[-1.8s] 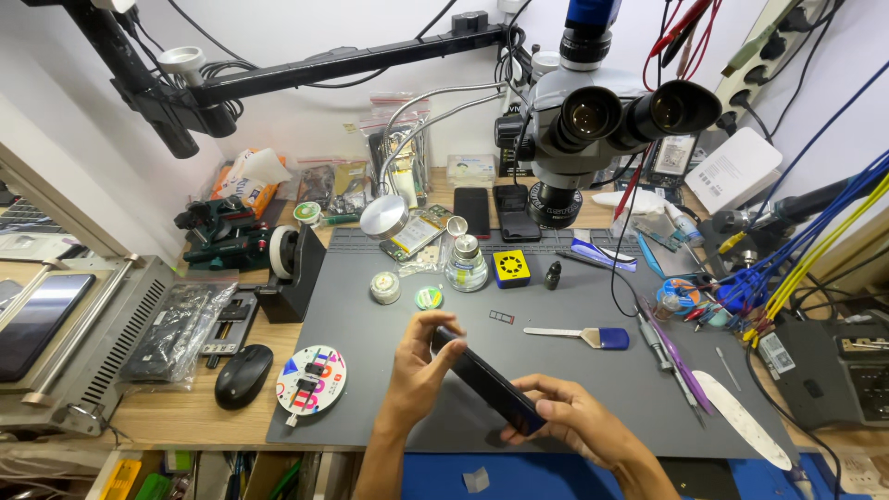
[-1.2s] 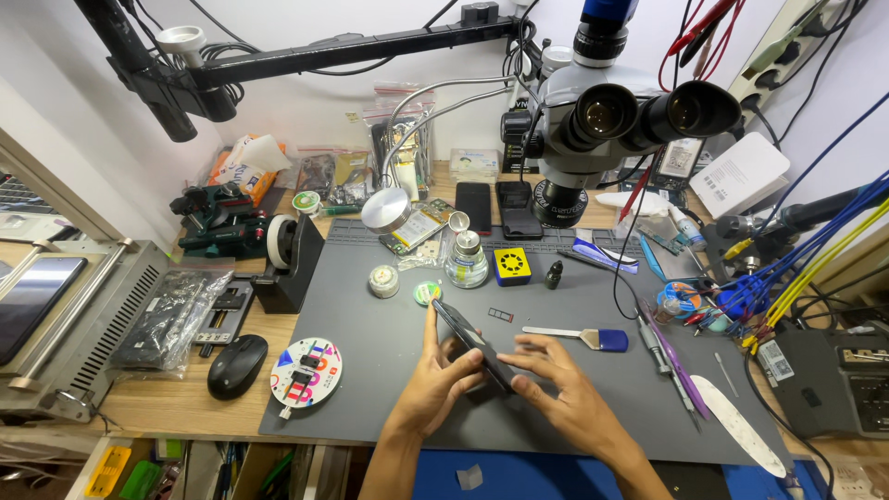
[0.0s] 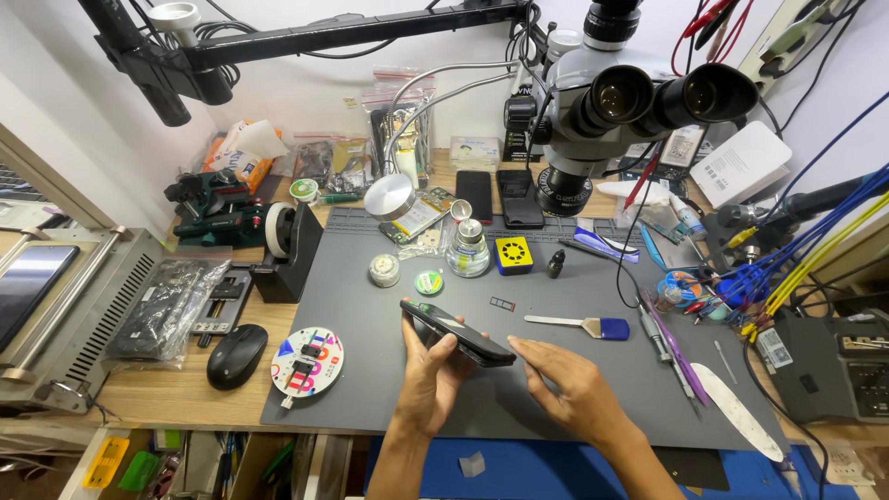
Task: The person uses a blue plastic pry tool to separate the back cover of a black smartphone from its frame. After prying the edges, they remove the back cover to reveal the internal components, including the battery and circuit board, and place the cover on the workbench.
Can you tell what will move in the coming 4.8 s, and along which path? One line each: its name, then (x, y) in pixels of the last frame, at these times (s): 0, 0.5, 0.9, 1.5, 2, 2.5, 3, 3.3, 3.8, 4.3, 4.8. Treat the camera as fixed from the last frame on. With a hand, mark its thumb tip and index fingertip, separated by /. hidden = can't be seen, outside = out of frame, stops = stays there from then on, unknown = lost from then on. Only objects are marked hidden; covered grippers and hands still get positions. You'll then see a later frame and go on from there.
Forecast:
black smartphone: (458, 335) (467, 339) (470, 337) (488, 336) (507, 341) (506, 340) (494, 340) (497, 339) (515, 341) stops
blue pry tool: (610, 328) (610, 328) (610, 328) (610, 328) (610, 329) (609, 329) (609, 330) (625, 330) (603, 353) (598, 358) (594, 365)
left hand: (452, 337)/(409, 297) (464, 342)/(415, 302) (496, 357)/(412, 296) (505, 360)/(483, 304) (503, 364)/(520, 320) (504, 364)/(522, 321) (517, 350)/(490, 305) (523, 352)/(466, 298) (537, 356)/(485, 306) (540, 353)/(487, 307) (536, 358)/(488, 316)
right hand: (527, 369)/(514, 344) (528, 367)/(516, 350) (542, 353)/(519, 342) (515, 334)/(508, 309) (552, 350)/(526, 326) (541, 335)/(555, 359) (597, 335)/(608, 329) (607, 328)/(611, 322) (570, 352)/(571, 358) (569, 353)/(561, 343) (563, 357)/(560, 351)

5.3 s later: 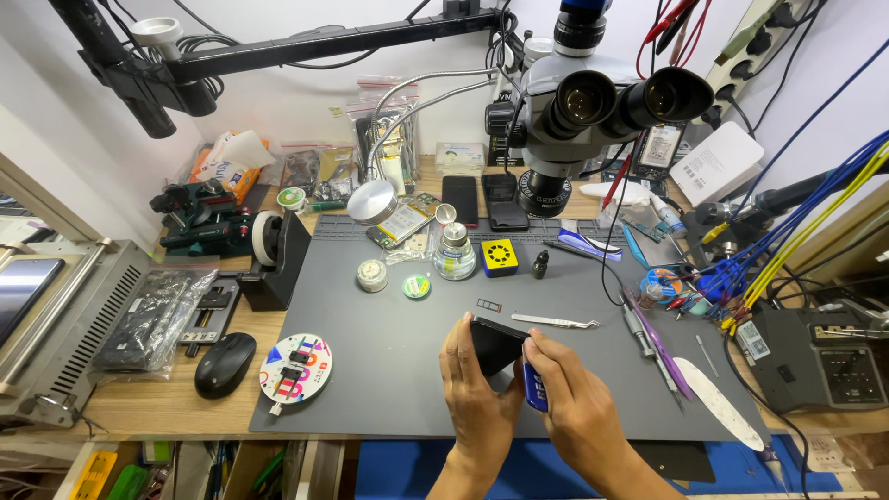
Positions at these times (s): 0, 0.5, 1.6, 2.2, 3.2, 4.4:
black smartphone: (497, 344) (490, 346) (499, 351) (492, 347) (479, 363) (484, 373)
blue pry tool: (535, 385) (551, 370) (539, 369) (558, 344) (567, 331) (567, 331)
left hand: (518, 351)/(465, 318) (513, 352)/(459, 320) (523, 359)/(478, 327) (512, 351)/(458, 317) (463, 368)/(476, 314) (470, 371)/(488, 324)
right hand: (552, 370)/(530, 344) (527, 355)/(526, 343) (517, 357)/(515, 342) (525, 335)/(520, 326) (465, 402)/(469, 344) (483, 390)/(473, 344)

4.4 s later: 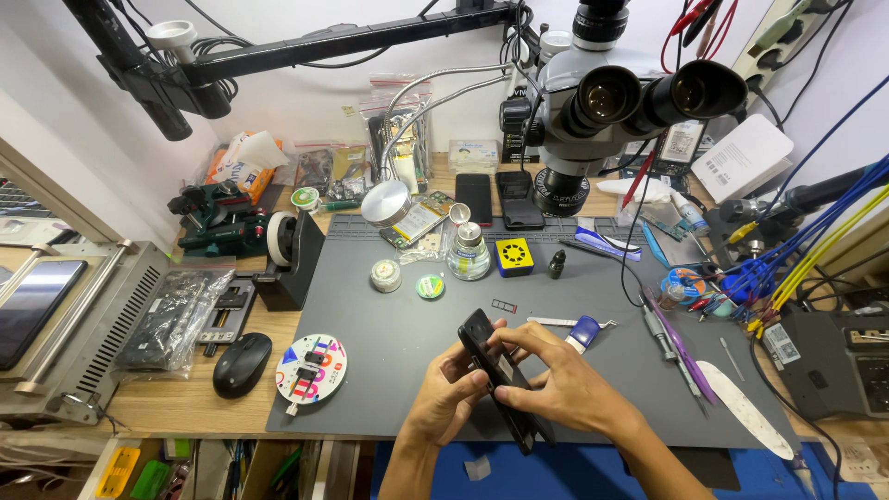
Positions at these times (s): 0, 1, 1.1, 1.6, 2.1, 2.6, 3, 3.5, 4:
black smartphone: (497, 375) (494, 367) (492, 362) (482, 341) (483, 334) (487, 332) (495, 327) (497, 332) (502, 330)
black phone back cover: (501, 372) (497, 365) (495, 361) (482, 341) hidden hidden hidden hidden hidden
left hand: (483, 374)/(502, 325) (476, 370)/(495, 326) (475, 360)/(491, 317) (451, 324)/(462, 297) (495, 333)/(438, 278) (468, 327)/(450, 281) (450, 311)/(449, 288) (443, 312)/(451, 299) (454, 315)/(457, 303)
right hand: (497, 393)/(486, 345) (488, 393)/(481, 345) (485, 387)/(488, 331) (535, 321)/(508, 305) (503, 356)/(489, 330) (500, 369)/(496, 328) (500, 372)/(524, 316) (502, 381)/(523, 321) (513, 376)/(531, 314)

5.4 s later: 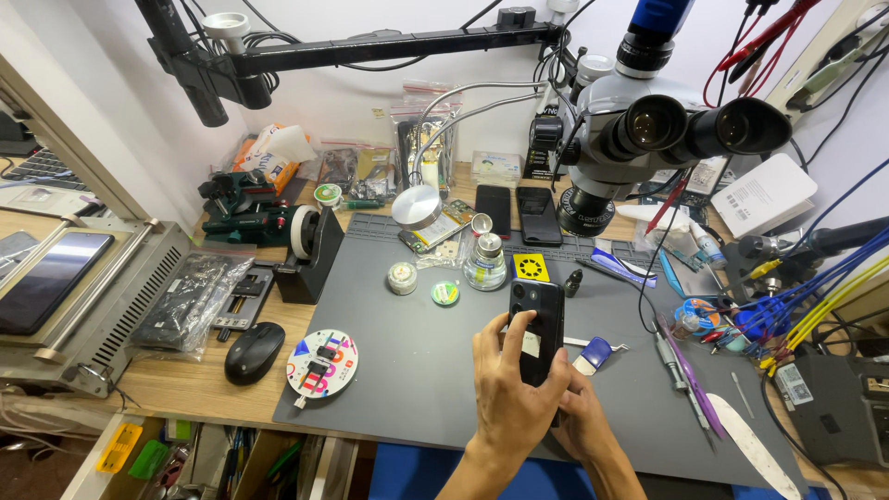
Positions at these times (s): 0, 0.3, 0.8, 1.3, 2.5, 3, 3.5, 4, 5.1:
black smartphone: (538, 342) (536, 342) (534, 347) (541, 341) (511, 354) (520, 343) (518, 341) (515, 350) (519, 354)
black phone back cover: (538, 342) (536, 342) (530, 346) (541, 341) hidden hidden hidden (518, 349) (522, 353)
left hand: (561, 352)/(532, 314) (556, 352)/(530, 313) (547, 350)/(530, 314) (506, 325)/(488, 298) (510, 349)/(478, 300) (532, 371)/(495, 301) (536, 374)/(495, 307) (503, 356)/(505, 311) (507, 365)/(512, 322)
right hand: (550, 390)/(529, 347) (545, 387)/(529, 348) (543, 389)/(528, 347) (576, 360)/(534, 343) (540, 381)/(522, 354) (526, 346)/(515, 315) (536, 345)/(516, 330) (508, 384)/(513, 324) (511, 382)/(516, 318)

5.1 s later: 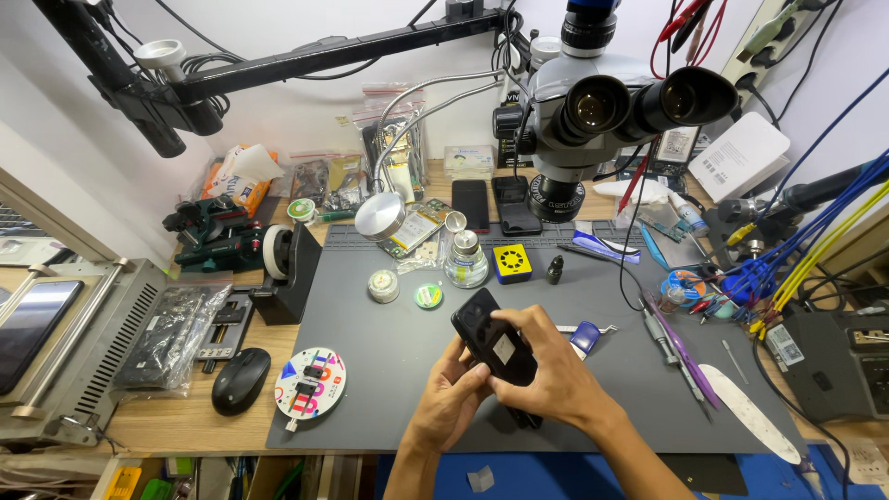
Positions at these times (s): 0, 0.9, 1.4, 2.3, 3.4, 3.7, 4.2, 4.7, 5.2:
black smartphone: (497, 353) (479, 362) (483, 359) (497, 346) (525, 360) (527, 346) (536, 348) (546, 337) (543, 342)
black phone back cover: (500, 351) hidden hidden hidden (518, 355) (519, 344) (480, 357) (480, 359) (473, 365)
left hand: (486, 366)/(488, 320) (461, 333)/(465, 320) (485, 365)/(454, 298) (453, 332)/(458, 308) (490, 367)/(499, 342) (502, 354)/(501, 326) (443, 309)/(454, 305) (434, 313)/(445, 316) (428, 319)/(437, 323)
right hand: (492, 382)/(492, 316) (491, 399)/(485, 360) (502, 399)/(495, 350) (503, 393)/(521, 332) (510, 397)/(547, 327) (513, 404)/(538, 322) (560, 389)/(537, 336) (581, 362)/(540, 335) (577, 362)/(534, 339)

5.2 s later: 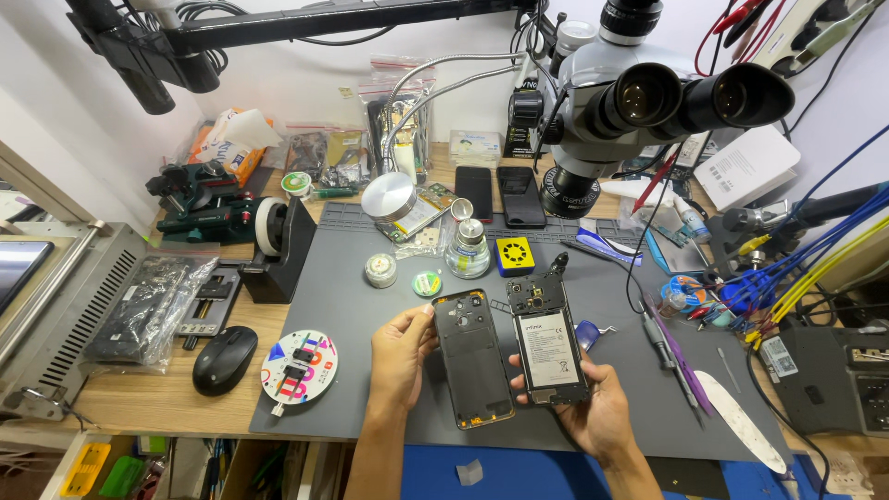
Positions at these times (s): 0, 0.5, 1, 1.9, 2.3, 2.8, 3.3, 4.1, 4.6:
black phone back cover: (474, 358) (472, 362) (472, 365) (464, 371) (465, 371) (464, 373) (456, 369) (452, 372) (456, 362)
left hand: (430, 309)/(439, 314) (428, 315)/(438, 316) (428, 316)/(439, 319) (442, 324)/(436, 311) (441, 324)/(437, 308) (440, 327)/(435, 308) (431, 330)/(423, 312) (419, 331)/(412, 318) (426, 329)/(426, 307)

